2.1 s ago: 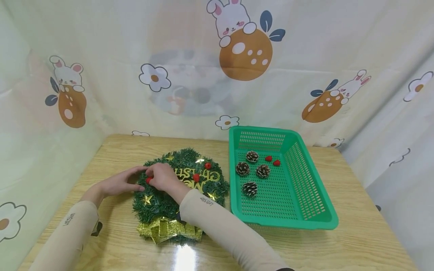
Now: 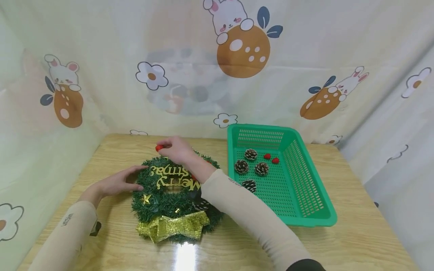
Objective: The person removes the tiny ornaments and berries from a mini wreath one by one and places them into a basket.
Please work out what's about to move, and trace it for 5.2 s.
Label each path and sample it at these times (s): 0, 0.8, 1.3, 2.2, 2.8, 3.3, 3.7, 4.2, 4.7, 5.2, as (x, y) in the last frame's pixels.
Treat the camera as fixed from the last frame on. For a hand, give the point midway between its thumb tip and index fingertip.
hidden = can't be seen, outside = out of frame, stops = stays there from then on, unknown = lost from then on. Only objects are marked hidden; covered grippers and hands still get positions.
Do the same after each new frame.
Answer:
small red berry: (159, 148) (207, 131) (238, 130) (265, 145) (271, 149) (272, 152) stops
right hand: (167, 147) (213, 130) (245, 129) (271, 143) (275, 148) (277, 150) (277, 149) (276, 143) (269, 139) (258, 130)

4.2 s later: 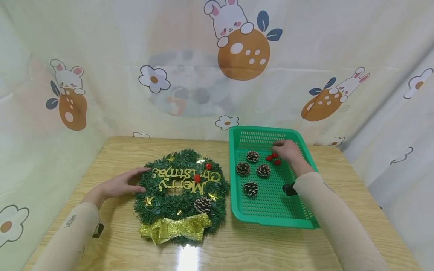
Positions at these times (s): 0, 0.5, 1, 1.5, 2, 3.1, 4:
right hand: (278, 145) (271, 141) (259, 132) (245, 129) (230, 131) (201, 142) (192, 156)

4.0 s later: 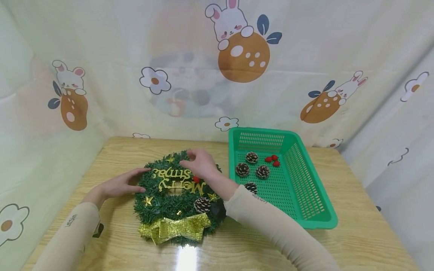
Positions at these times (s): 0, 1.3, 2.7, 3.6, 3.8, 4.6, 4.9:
small red berry: (196, 179) hidden hidden (212, 145) (224, 141) (265, 141) (271, 144)
right hand: (192, 157) (200, 170) (197, 166) (218, 138) (230, 134) (271, 134) (278, 138)

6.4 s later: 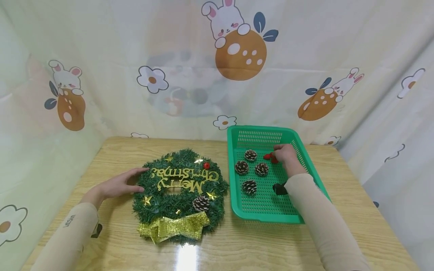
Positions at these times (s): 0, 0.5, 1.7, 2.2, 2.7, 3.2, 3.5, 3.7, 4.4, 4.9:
small red berry: (273, 154) (272, 156) (262, 161) stops
right hand: (279, 149) (282, 150) (261, 140) (249, 143) (237, 154) (225, 165) (215, 174) (210, 178) (201, 190) (205, 195)

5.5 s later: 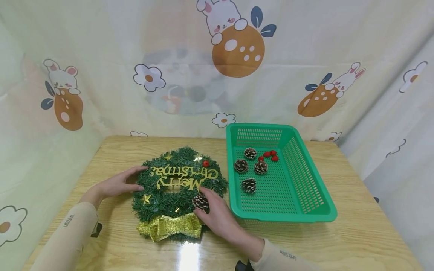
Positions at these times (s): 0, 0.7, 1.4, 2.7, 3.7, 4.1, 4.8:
white-tipped pine cone: (201, 202) (200, 200) (200, 198) (233, 151) (256, 137) (257, 140) (265, 150)

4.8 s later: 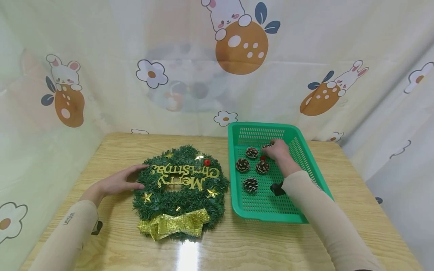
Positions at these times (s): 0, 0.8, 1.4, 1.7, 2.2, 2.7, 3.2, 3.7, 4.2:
right hand: (273, 145) (272, 142) (270, 133) (263, 128) (244, 123) (226, 120) (212, 121) (204, 131) (201, 137)

